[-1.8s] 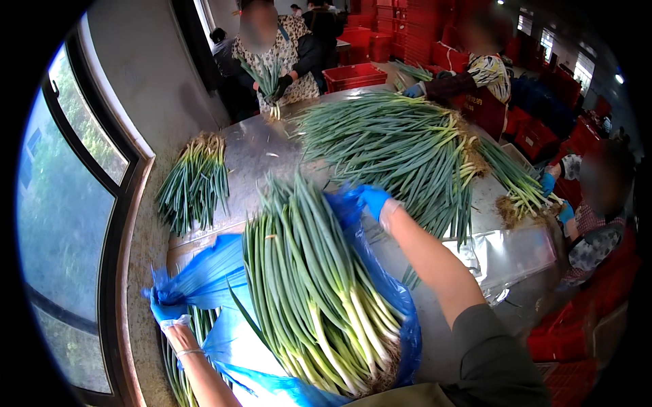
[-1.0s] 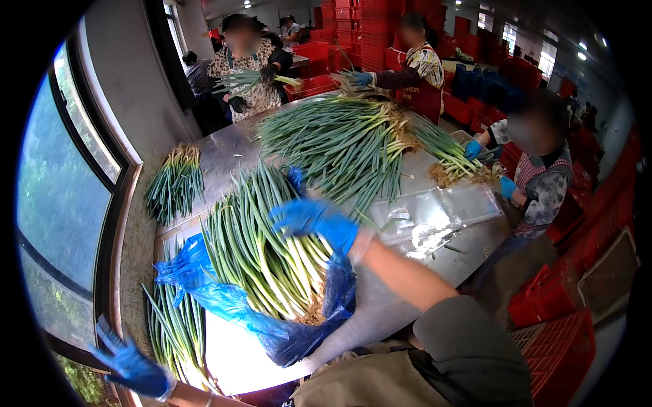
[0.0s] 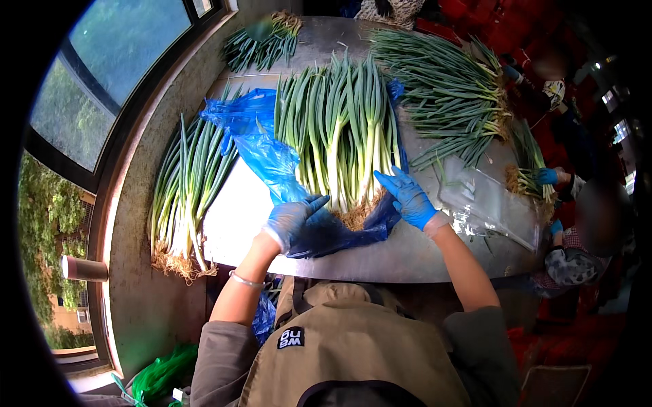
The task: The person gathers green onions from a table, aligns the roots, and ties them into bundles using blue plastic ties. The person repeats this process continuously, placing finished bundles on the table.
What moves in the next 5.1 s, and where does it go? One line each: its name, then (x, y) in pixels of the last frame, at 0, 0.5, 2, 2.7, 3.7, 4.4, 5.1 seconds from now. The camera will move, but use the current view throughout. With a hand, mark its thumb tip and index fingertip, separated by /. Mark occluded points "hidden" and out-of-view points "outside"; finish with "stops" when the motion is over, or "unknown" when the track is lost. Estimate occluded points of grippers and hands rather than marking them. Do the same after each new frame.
blue plastic bag: (267, 163) (290, 162) (259, 138) stops
large pile of green onions: (338, 137) (338, 137) (363, 141) (340, 145) stops
bunch of green onions: hidden hidden hidden (393, 153) (461, 144) (450, 113) (361, 144)
single long green onion: hidden hidden hidden (336, 145) (338, 119) (347, 123) (347, 123)
left hand: (314, 220)/(325, 196) (307, 236)/(310, 230) (262, 142)/(277, 132) (361, 173)/(366, 168) (322, 156)/(327, 136) (411, 153)/(412, 142) (370, 164)/(365, 171)
right hand: (401, 198)/(381, 174) (411, 221)/(408, 222) (368, 161)/(370, 159) (393, 178)/(391, 170) (468, 176)/(465, 171) (446, 174)/(448, 155) (374, 190)/(373, 179)

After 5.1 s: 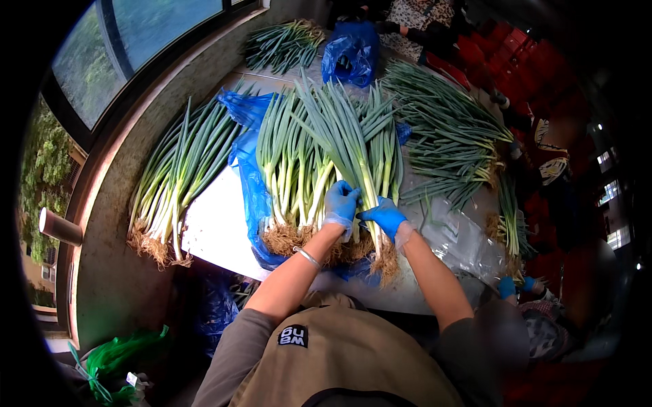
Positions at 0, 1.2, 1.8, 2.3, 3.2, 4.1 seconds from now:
bunch of green onions: (354, 168) (390, 134) (372, 144) (363, 175) (363, 199) (366, 207)
left hand: (359, 189)/(353, 195) (390, 195)/(395, 179) (320, 193)/(325, 180) (308, 202)/(313, 187) (301, 198)/(311, 191) (305, 195)/(312, 191)
right hand: (358, 214)/(359, 204) (351, 212)/(345, 192) (465, 181)/(465, 169) (431, 183)/(425, 177) (436, 211)/(430, 220) (427, 228)/(429, 224)

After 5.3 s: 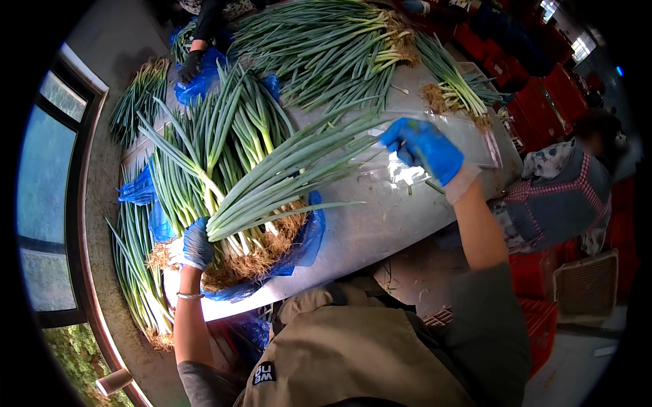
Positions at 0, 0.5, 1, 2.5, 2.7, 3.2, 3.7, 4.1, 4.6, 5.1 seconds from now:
bunch of green onions: (265, 188) (266, 185) (271, 184) (263, 176) (257, 178) (258, 180) (262, 172) (260, 173) (264, 171) (265, 174)
right hand: (397, 127)/(386, 136) (361, 156)/(354, 153) (374, 148)/(364, 137) (381, 144)/(375, 145) (387, 141)/(380, 143) (347, 216)/(350, 221) (362, 159)/(352, 157) (350, 166)/(339, 154) (347, 184)/(340, 183) (411, 130)/(404, 134)

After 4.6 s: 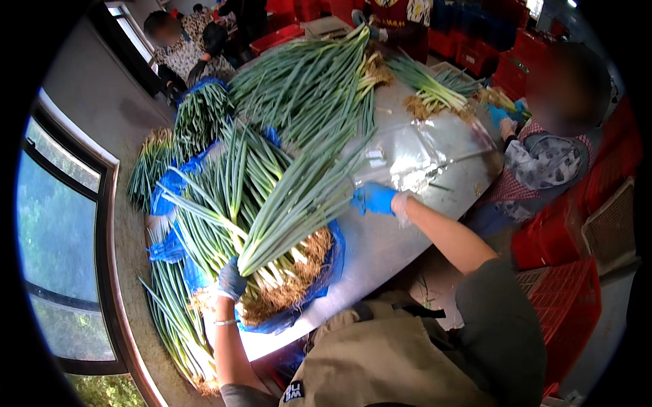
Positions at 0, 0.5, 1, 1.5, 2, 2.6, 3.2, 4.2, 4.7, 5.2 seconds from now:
bunch of green onions: (283, 212) (285, 214) (285, 214) (287, 218) (285, 215) (152, 183) (243, 231) (272, 247) (281, 209) hidden
left hand: (246, 269)/(244, 259) (245, 271)/(245, 262) (245, 274)/(245, 264) (247, 273)/(246, 265) (247, 270)/(246, 262) (180, 218)/(177, 210) (276, 223)/(285, 206) (311, 236)/(319, 223) (315, 256)/(321, 237) (167, 312)/(168, 304)
right hand: (358, 203)/(352, 205) (400, 141)/(395, 147) (350, 122)/(343, 120) (384, 85)/(381, 99) (375, 113)/(368, 115) (268, 327)/(252, 315) (306, 245)/(300, 230) (326, 252)/(311, 226) (326, 177)/(323, 169) (280, 142)/(277, 141)

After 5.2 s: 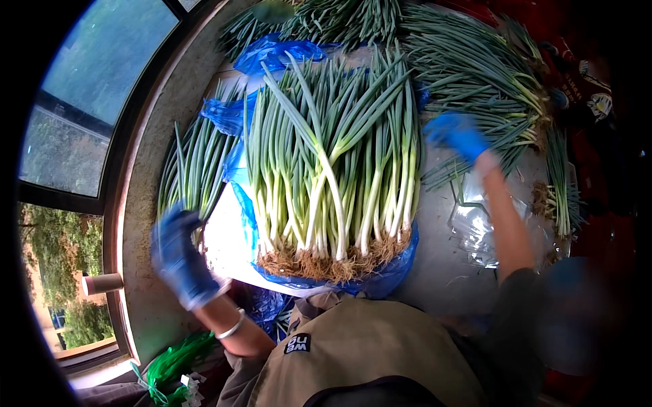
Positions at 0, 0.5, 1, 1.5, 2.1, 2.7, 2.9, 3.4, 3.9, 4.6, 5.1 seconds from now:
single long green onion: (325, 163) (339, 170) (349, 208) (380, 236) (364, 208) (390, 224) (399, 219) (435, 196) (450, 190) (478, 131) hidden
torn green onion leaf: hidden hidden hidden hidden hidden (146, 303) (203, 320) hidden hidden hidden hidden
left hand: (187, 233)/(195, 224) (333, 234)/(327, 230) (375, 214)/(395, 203) (408, 264)/(420, 246) (399, 229)/(400, 225) (185, 253)/(183, 256) (217, 278)/(208, 269) (281, 115)/(286, 88) (276, 134)/(288, 129) (158, 250)/(160, 248) (213, 212)/(211, 204)
right hand: (442, 127)/(438, 122) (342, 210)/(339, 205) (398, 277)/(393, 264) (412, 269)/(417, 262) (424, 243)/(423, 229) (430, 249)/(433, 242) (434, 240)/(435, 233) (477, 213)/(474, 201) (483, 197)/(480, 187) (506, 125)/(506, 105) (392, 195)/(419, 179)

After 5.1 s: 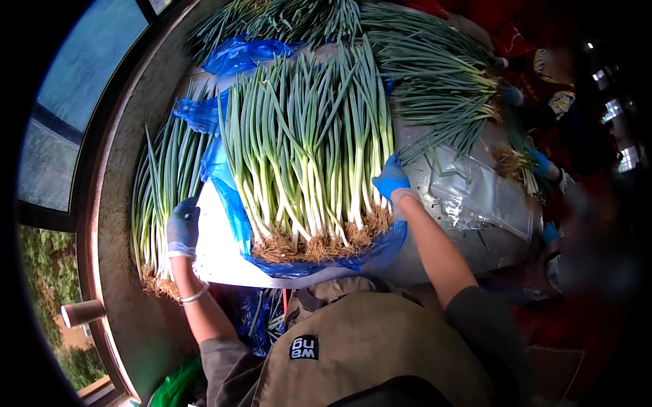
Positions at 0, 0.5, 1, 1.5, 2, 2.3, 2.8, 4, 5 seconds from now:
bunch of green onions: (379, 142) (392, 146) (457, 137) (491, 89) (383, 95) (364, 108) (364, 131) (379, 121) (359, 191)
left hand: (196, 210)/(193, 202) (212, 228)/(215, 218) (277, 238)/(278, 219) (379, 201)/(386, 187) (348, 149)/(344, 130) (332, 127)/(331, 108) (312, 143)/(316, 133) (202, 303)/(207, 292) (226, 153)/(228, 154)
right hand: (373, 175)/(396, 158) (387, 174)/(390, 174) (468, 181)/(463, 177) (492, 183)/(479, 147) (414, 192)/(395, 155) (400, 207)/(381, 176) (396, 220)/(379, 189) (409, 198)/(398, 188) (407, 254)/(394, 245)

